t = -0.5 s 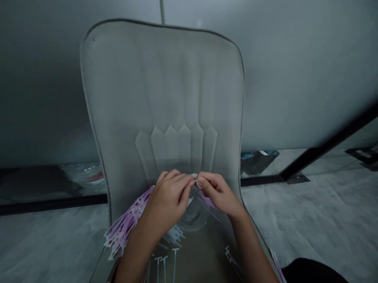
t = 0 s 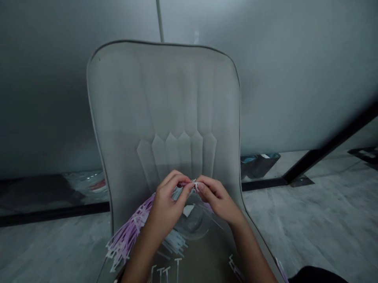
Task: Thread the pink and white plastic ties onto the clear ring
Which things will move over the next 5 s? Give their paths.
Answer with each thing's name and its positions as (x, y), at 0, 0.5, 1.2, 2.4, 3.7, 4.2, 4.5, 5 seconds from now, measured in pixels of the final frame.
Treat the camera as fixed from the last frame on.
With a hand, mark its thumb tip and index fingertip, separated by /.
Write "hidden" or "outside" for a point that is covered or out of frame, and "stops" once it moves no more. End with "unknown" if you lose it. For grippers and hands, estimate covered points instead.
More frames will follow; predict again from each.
left hand: (191, 181)/(192, 187) (189, 184)/(192, 188) (191, 184)/(193, 188) (194, 184)/(195, 186) (192, 190)/(194, 190) stops

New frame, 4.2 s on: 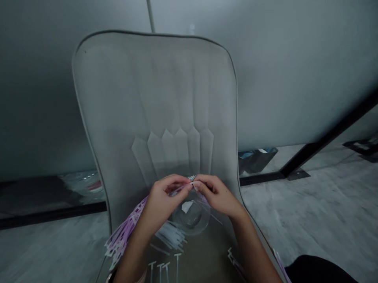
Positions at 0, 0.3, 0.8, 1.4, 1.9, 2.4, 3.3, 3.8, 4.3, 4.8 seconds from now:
white plastic tie: (183, 193) (183, 192) (184, 194) (182, 196) (183, 196) (183, 196) (182, 198) (181, 199) stops

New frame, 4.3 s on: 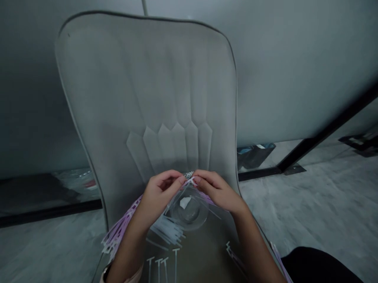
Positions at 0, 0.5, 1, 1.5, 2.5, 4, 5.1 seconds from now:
pink plastic tie: (207, 204) (207, 205) (207, 205) (207, 207) (211, 210) (217, 207) hidden
white plastic tie: (178, 196) (177, 196) (176, 197) (173, 197) (175, 205) (178, 206) hidden
left hand: (186, 178)/(186, 182) (184, 178)/(185, 183) (185, 178)/(186, 175) (181, 178)/(177, 164) (188, 176)/(193, 183) (199, 187)/(198, 197) (135, 206)/(128, 218)
right hand: (192, 178)/(193, 189) (191, 179)/(193, 192) (191, 180)/(191, 191) (196, 173)/(199, 188) (194, 189)/(196, 201) (195, 181)/(197, 191) (152, 228)/(146, 214)

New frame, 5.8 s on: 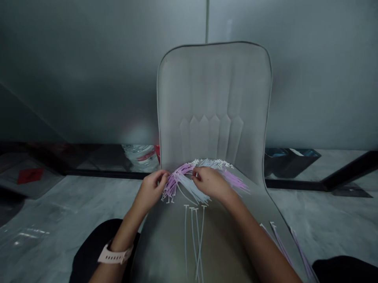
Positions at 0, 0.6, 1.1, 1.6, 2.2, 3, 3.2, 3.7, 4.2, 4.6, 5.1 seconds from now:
pink plastic tie: hidden hidden (286, 243) (293, 257) hidden hidden hidden hidden hidden hidden hidden
left hand: (168, 174)/(171, 177) (201, 202)/(199, 208) (193, 207)/(197, 214) (203, 217)/(205, 219) (204, 212)/(205, 215) (210, 221)/(210, 217) (213, 222)/(216, 219) (209, 225)/(213, 225) (214, 224)/(213, 226) (215, 221)/(212, 227) (221, 235)/(221, 240)
right hand: (194, 177)/(194, 179) (200, 197)/(193, 205) (257, 204)/(255, 212) (275, 227)/(268, 229) (247, 212)/(245, 213) (246, 215)/(247, 218) (244, 216)/(244, 217) (252, 212)/(248, 214) (254, 216)/(251, 220) (253, 202)/(251, 205) (283, 211)/(278, 213)

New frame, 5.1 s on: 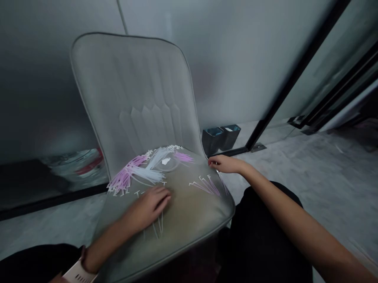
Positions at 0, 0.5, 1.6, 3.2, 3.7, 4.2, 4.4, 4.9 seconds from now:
left hand: (170, 197)/(172, 202) (216, 192)/(222, 195) (217, 174)/(218, 179) unknown
right hand: (212, 166)/(211, 169) (231, 176)/(224, 176) (222, 186)/(219, 178) (192, 198)/(199, 199) (192, 187)/(198, 192) (176, 184)/(183, 188) (175, 185)/(183, 189) (190, 183)/(196, 188)

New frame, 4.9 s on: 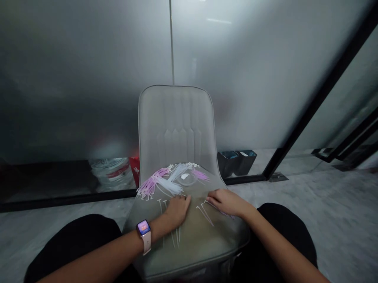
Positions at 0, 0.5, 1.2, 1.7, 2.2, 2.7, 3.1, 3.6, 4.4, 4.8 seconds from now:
left hand: (185, 204)/(189, 202) (191, 210)/(190, 202) (193, 195)/(194, 193) (191, 203)/(194, 194) (193, 197)/(197, 194) (192, 197)/(198, 196) (189, 191)/(190, 188) (189, 186)/(193, 183) (192, 189)/(193, 183) (191, 189)/(192, 183)
right hand: (207, 199)/(212, 205) (188, 200)/(187, 202) (193, 185)/(195, 191) (189, 183)/(193, 190) (190, 181)/(193, 186) (192, 182)/(195, 186) stops

